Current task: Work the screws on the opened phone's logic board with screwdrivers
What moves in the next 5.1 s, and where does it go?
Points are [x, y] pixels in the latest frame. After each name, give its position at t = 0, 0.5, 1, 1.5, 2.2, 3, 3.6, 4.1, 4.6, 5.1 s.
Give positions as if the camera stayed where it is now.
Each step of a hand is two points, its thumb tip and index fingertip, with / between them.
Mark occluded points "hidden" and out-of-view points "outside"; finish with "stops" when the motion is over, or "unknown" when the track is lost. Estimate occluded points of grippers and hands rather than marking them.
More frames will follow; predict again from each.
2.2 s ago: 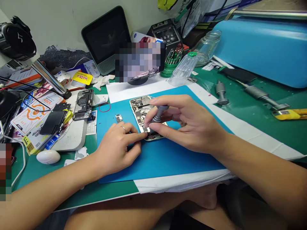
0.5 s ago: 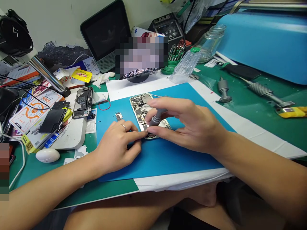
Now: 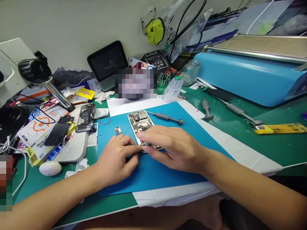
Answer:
grey precision screwdriver: [145, 144] [147, 141] [147, 140] [148, 140] [147, 141] [147, 141] [148, 140] [149, 139] [170, 115] [176, 100]
left hand: [136, 153]/[141, 159] [136, 153]/[143, 157] [136, 153]/[146, 154] [136, 153]/[146, 153] [137, 153]/[146, 152] [136, 152]/[141, 158] [136, 152]/[142, 157] [137, 152]/[145, 154] [139, 153]/[148, 148] [164, 183]/[172, 183]
right hand: [146, 146]/[135, 139] [147, 143]/[136, 134] [147, 141]/[136, 131] [149, 142]/[136, 133] [149, 141]/[136, 133] [150, 140]/[135, 133] [151, 138]/[137, 131] [151, 137]/[138, 130] [165, 114]/[170, 94] [173, 99]/[174, 82]

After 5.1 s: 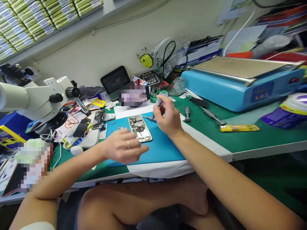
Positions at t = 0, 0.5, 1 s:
grey precision screwdriver: [157, 109] [164, 104] [168, 117]
right hand: [155, 108]/[156, 98] [159, 105]/[161, 96] [168, 109]/[171, 101]

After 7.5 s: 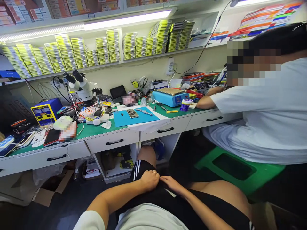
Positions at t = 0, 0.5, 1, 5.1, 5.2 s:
left hand: [158, 184]/[158, 177] [161, 176]/[160, 170] [162, 177]/[162, 171] [139, 131]/[142, 118] [138, 132]/[141, 119]

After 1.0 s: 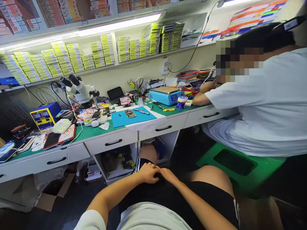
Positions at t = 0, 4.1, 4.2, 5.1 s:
dark grey precision screwdriver: [139, 111] [139, 111] [139, 111] [139, 103]
left hand: [162, 175]/[162, 168] [137, 130]/[139, 118] [136, 131]/[138, 118] [134, 136]/[137, 121]

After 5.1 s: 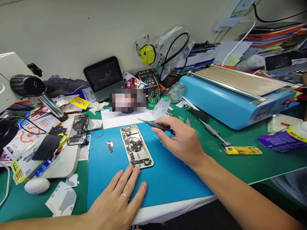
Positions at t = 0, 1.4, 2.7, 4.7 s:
dark grey precision screwdriver: [158, 126] [159, 142] [160, 144] [148, 143]
left hand: [137, 228]/[148, 183] [137, 225]/[147, 183] [136, 225]/[146, 183] [138, 205]/[149, 186]
right hand: [154, 127]/[154, 124] [152, 146]/[162, 132] [152, 148]/[163, 133] [148, 156]/[136, 153]

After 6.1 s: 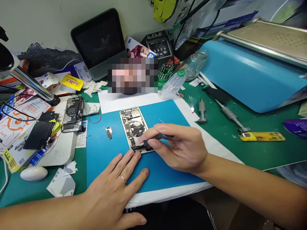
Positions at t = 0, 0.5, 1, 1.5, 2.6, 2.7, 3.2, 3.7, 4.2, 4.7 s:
dark grey precision screwdriver: [156, 138] [152, 140] [145, 142] [145, 143] [147, 140] [147, 137] [148, 138] [151, 130] [146, 140] [159, 126]
left hand: [145, 222]/[149, 172] [140, 215]/[148, 172] [138, 212]/[148, 171] [141, 213]/[149, 172] [140, 212]/[149, 173] [140, 212]/[149, 172] [141, 212]/[149, 172] [139, 212]/[149, 172] [136, 209]/[148, 172] [136, 206]/[146, 167]
right hand: [148, 142]/[147, 131] [144, 144]/[140, 139] [141, 144]/[141, 139] [144, 147]/[139, 139] [139, 145]/[136, 137] [144, 139]/[136, 131] [144, 142]/[137, 135] [143, 138]/[146, 117] [140, 148]/[142, 129] [146, 133]/[161, 111]

